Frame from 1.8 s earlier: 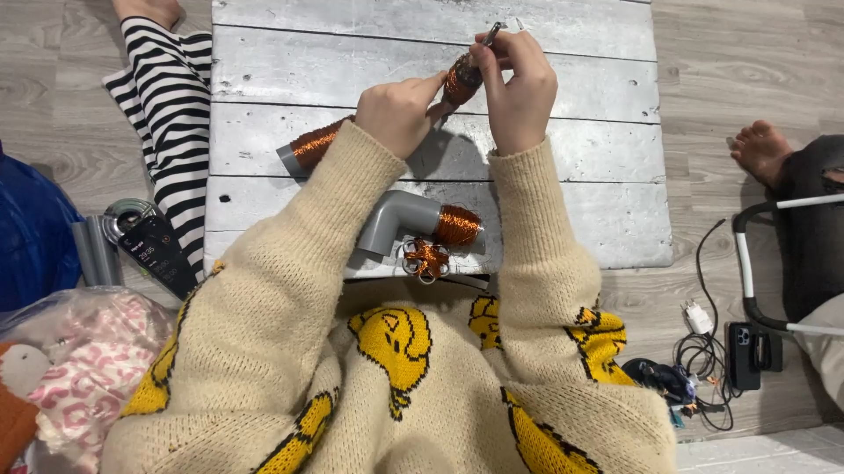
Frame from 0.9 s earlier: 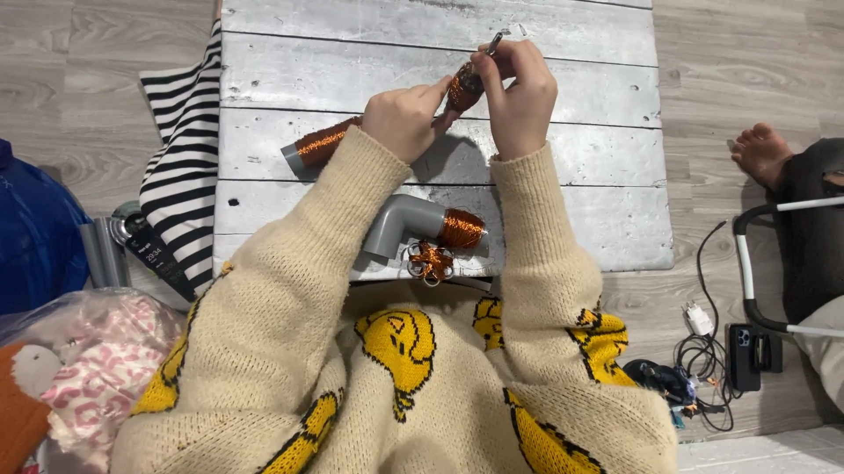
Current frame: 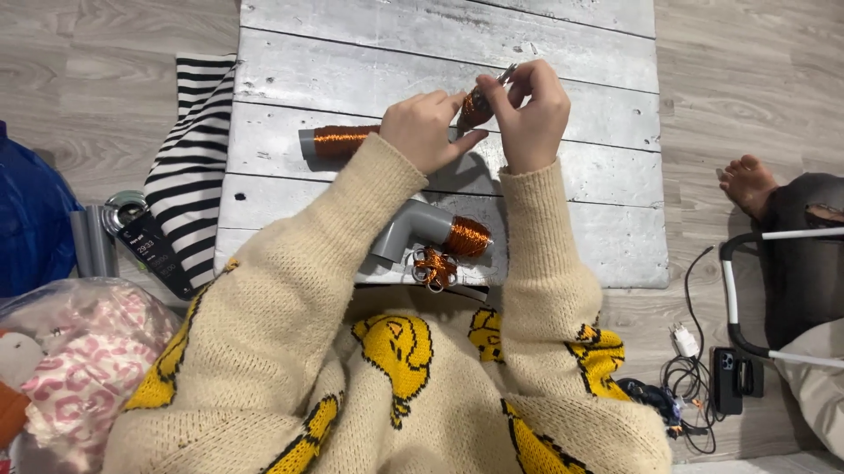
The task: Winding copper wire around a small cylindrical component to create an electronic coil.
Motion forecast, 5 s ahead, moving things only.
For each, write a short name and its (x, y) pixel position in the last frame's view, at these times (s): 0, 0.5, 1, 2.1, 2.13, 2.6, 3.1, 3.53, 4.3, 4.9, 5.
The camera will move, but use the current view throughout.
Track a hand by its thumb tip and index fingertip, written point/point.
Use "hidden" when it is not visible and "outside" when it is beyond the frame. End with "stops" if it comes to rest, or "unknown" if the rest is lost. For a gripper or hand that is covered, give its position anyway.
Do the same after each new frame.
copper-wound motor armature with metal shaft: (476, 108) (480, 104) (496, 110) (481, 111) (481, 111) (478, 109) (485, 104) (483, 106) (487, 104) (478, 108) (478, 110)
straight gray pipe spool of copper wire: (342, 142) (341, 139) (341, 143) (338, 152) (337, 152) (338, 155) (337, 155) (344, 144) (344, 138) (350, 118) (351, 119)
left hand: (484, 129)/(461, 92) (471, 122)/(461, 90) (459, 114)/(457, 113) (458, 108)/(459, 93) (457, 107)/(458, 93) (471, 116)/(461, 95) (463, 106)/(461, 91) (471, 117)/(468, 88) (449, 115)/(455, 98) (469, 122)/(461, 99) (468, 122)/(460, 101)
right hand: (482, 73)/(508, 84) (494, 85)/(495, 74) (506, 76)/(529, 79) (487, 87)/(500, 83) (489, 85)/(502, 83) (477, 85)/(504, 86) (499, 80)/(505, 75) (489, 79)/(510, 85) (502, 80)/(513, 75) (480, 83)/(506, 91) (479, 82)/(507, 91)

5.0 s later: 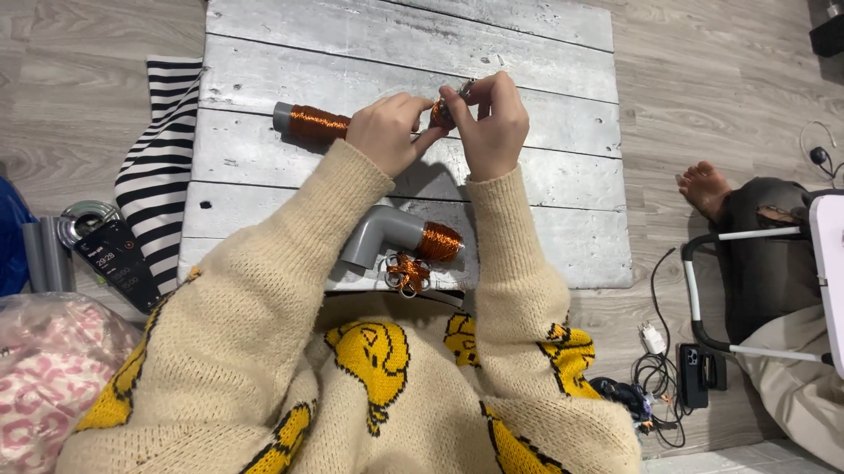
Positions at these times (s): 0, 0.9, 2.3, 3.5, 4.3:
straight gray pipe spool of copper wire: (319, 124) (315, 137) (311, 138) (314, 153) (320, 155)
left hand: (436, 126)/(427, 105) (423, 116)/(421, 100) (421, 118)/(415, 99) (417, 115)/(413, 108) (435, 122)/(424, 107)
right hand: (444, 86)/(471, 94) (456, 88)/(461, 78) (460, 88)/(457, 78) (448, 87)/(470, 85) (445, 99)/(448, 69)

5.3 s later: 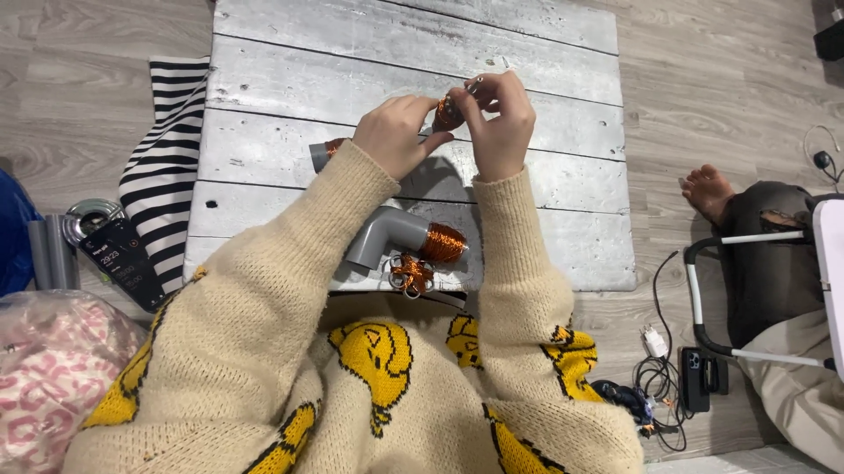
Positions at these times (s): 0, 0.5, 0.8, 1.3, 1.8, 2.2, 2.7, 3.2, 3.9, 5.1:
straight gray pipe spool of copper wire: (331, 151) (335, 148) (335, 146) (335, 143) (333, 150) (333, 153) (342, 133) (329, 151) (335, 150) (338, 144)
right hand: (455, 88)/(471, 89) (455, 92)/(470, 90) (463, 92)/(464, 67) (466, 88)/(476, 74) (457, 93)/(472, 87) (463, 107)/(462, 80) (465, 97)/(480, 90) (460, 93)/(469, 82) (459, 97)/(453, 70) (453, 96)/(466, 91)

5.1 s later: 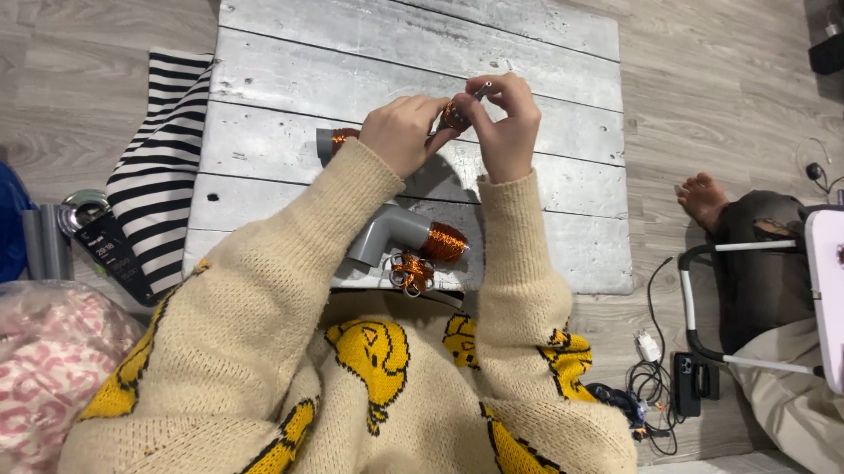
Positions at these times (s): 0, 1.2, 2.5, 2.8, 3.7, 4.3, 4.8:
left hand: (449, 128)/(448, 100) (440, 125)/(436, 100) (442, 127)/(435, 107) (446, 131)/(439, 106) (440, 119)/(435, 102) (451, 118)/(439, 96) (438, 112)/(436, 100)
right hand: (458, 95)/(471, 90) (468, 90)/(475, 89) (467, 90)/(474, 79) (465, 92)/(473, 86) (475, 87)/(489, 83) (467, 86)/(482, 71) (472, 91)/(486, 90)

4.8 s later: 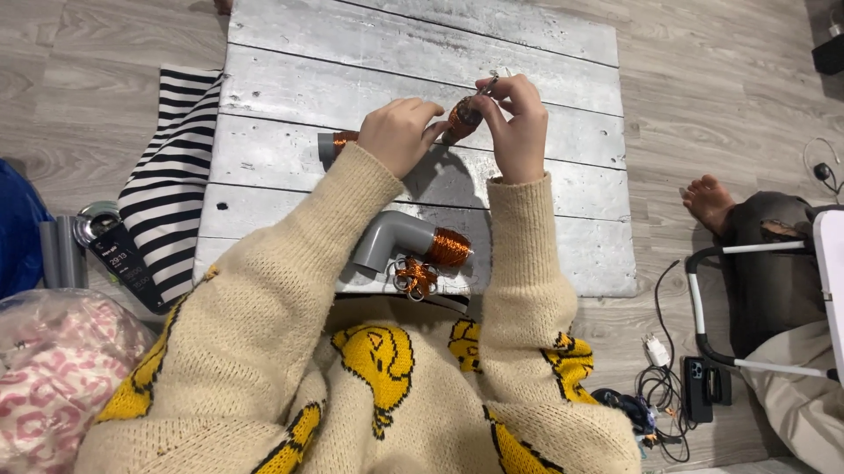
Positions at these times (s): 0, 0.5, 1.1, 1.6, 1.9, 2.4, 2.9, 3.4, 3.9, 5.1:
straight gray pipe spool of copper wire: (343, 142) (351, 140) (348, 132) (346, 140) (343, 139) (344, 138) (336, 140) (335, 136) (337, 125) (337, 122)
left hand: (441, 121)/(439, 109) (449, 133)/(448, 109) (450, 133)/(442, 107) (455, 130)/(446, 108) (448, 130)/(444, 103) (445, 126)/(439, 103) (424, 119)/(420, 115) stops
right hand: (472, 100)/(486, 99) (466, 97)/(479, 90) (472, 98)/(486, 95) (465, 98)/(483, 89) (465, 103)/(469, 64) (475, 93)/(484, 89) (479, 88)/(487, 83) (481, 88)/(487, 80) (484, 83)/(490, 78) (477, 86)/(487, 82)

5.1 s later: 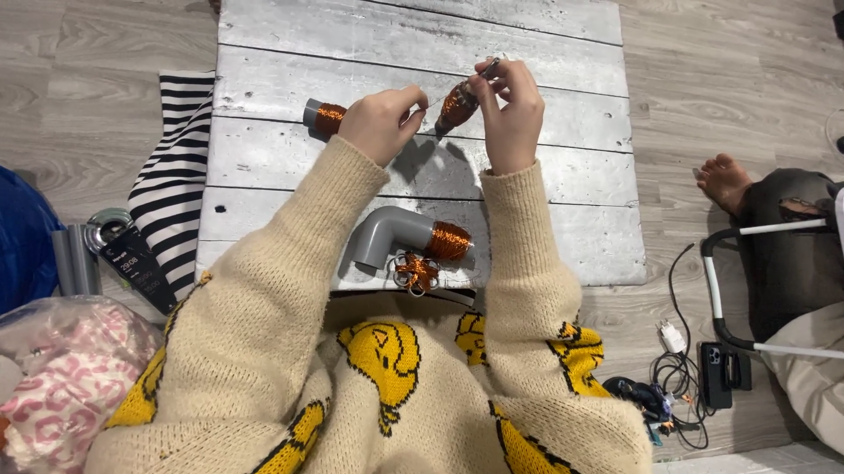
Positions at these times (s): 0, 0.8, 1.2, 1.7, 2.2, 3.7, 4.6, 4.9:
straight gray pipe spool of copper wire: (331, 120) (338, 125) (343, 119) (344, 116) (338, 131) (344, 125) (350, 129) (349, 131)
left hand: (417, 109)/(420, 106) (442, 121)/(432, 98) (445, 124)/(436, 98) (442, 121)/(435, 97) (430, 115)/(431, 97) (448, 127)/(441, 98) (450, 119)/(445, 96) (447, 118)/(442, 96)
right hand: (471, 76)/(481, 72) (464, 88)/(467, 53) (466, 84)/(477, 79) (456, 94)/(455, 62) (460, 89)/(470, 78) (460, 84)/(466, 71) (460, 79)/(479, 78) (462, 87)/(470, 70)

